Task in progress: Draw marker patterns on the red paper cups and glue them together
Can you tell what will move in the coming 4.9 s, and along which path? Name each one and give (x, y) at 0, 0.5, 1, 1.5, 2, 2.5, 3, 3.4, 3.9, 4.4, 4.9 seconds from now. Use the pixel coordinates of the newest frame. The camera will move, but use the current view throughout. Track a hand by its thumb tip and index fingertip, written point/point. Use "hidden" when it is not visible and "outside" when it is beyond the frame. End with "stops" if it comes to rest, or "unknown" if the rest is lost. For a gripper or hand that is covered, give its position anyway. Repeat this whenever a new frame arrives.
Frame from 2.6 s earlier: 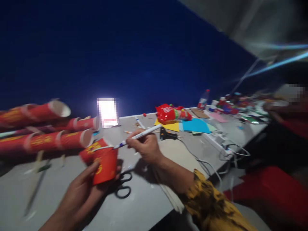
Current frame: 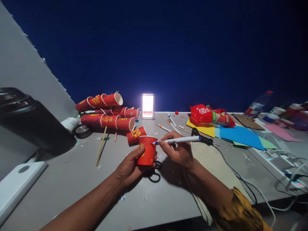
white marker with purple tip: (177, 140) (179, 139) (181, 137) (180, 133) (180, 130) (181, 127) (180, 137) (178, 139) (176, 140) (177, 139) (182, 135)
right hand: (160, 142)/(162, 144) (163, 141)/(165, 144) (165, 136)/(166, 140) (166, 133)/(168, 135) (167, 130)/(169, 132) (170, 125)/(171, 128) (162, 138)/(164, 140) (160, 141)/(162, 143) (159, 142)/(161, 145) (160, 142)/(163, 145) (166, 135)/(168, 139)

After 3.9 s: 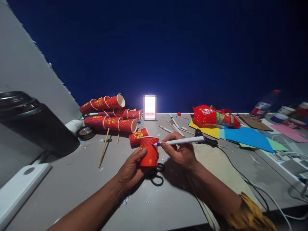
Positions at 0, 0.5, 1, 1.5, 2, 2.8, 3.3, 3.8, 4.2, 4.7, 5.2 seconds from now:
white marker with purple tip: (180, 141) (180, 140) (185, 136) (180, 141) (179, 141) (180, 141) (179, 141) (180, 140) (182, 140) (179, 142) (179, 142)
right hand: (161, 144)/(164, 146) (162, 143)/(165, 147) (169, 137)/(171, 141) (162, 143)/(165, 147) (162, 144)/(165, 148) (164, 144)/(166, 147) (162, 144)/(165, 147) (164, 144)/(166, 147) (165, 142)/(167, 146) (161, 145)/(164, 148) (164, 145)/(166, 148)

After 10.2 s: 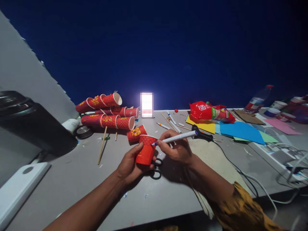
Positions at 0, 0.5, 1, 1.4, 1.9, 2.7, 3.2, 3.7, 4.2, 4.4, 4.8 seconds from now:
white marker with purple tip: (174, 138) (176, 136) (178, 136) (175, 138) (175, 138) (176, 137) (175, 137) (181, 134) (180, 134) (180, 134) (176, 139)
right hand: (158, 142)/(161, 144) (160, 140)/(163, 143) (161, 139)/(164, 143) (158, 142)/(161, 144) (158, 142)/(161, 144) (160, 140)/(163, 144) (159, 142)/(162, 144) (163, 138)/(166, 141) (164, 137)/(166, 140) (163, 138)/(165, 141) (159, 142)/(162, 144)

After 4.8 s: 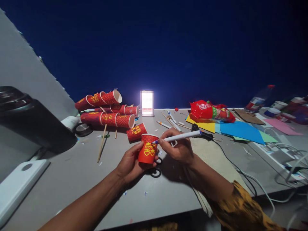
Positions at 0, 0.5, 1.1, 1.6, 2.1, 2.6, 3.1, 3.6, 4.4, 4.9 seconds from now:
right hand: (159, 141)/(162, 143) (159, 142)/(162, 144) (164, 136)/(166, 140) (158, 142)/(160, 144) (158, 143)/(160, 146) (163, 137)/(165, 141) (159, 142)/(162, 144) (159, 143)/(161, 145) (160, 140)/(163, 143) (158, 142)/(161, 144)

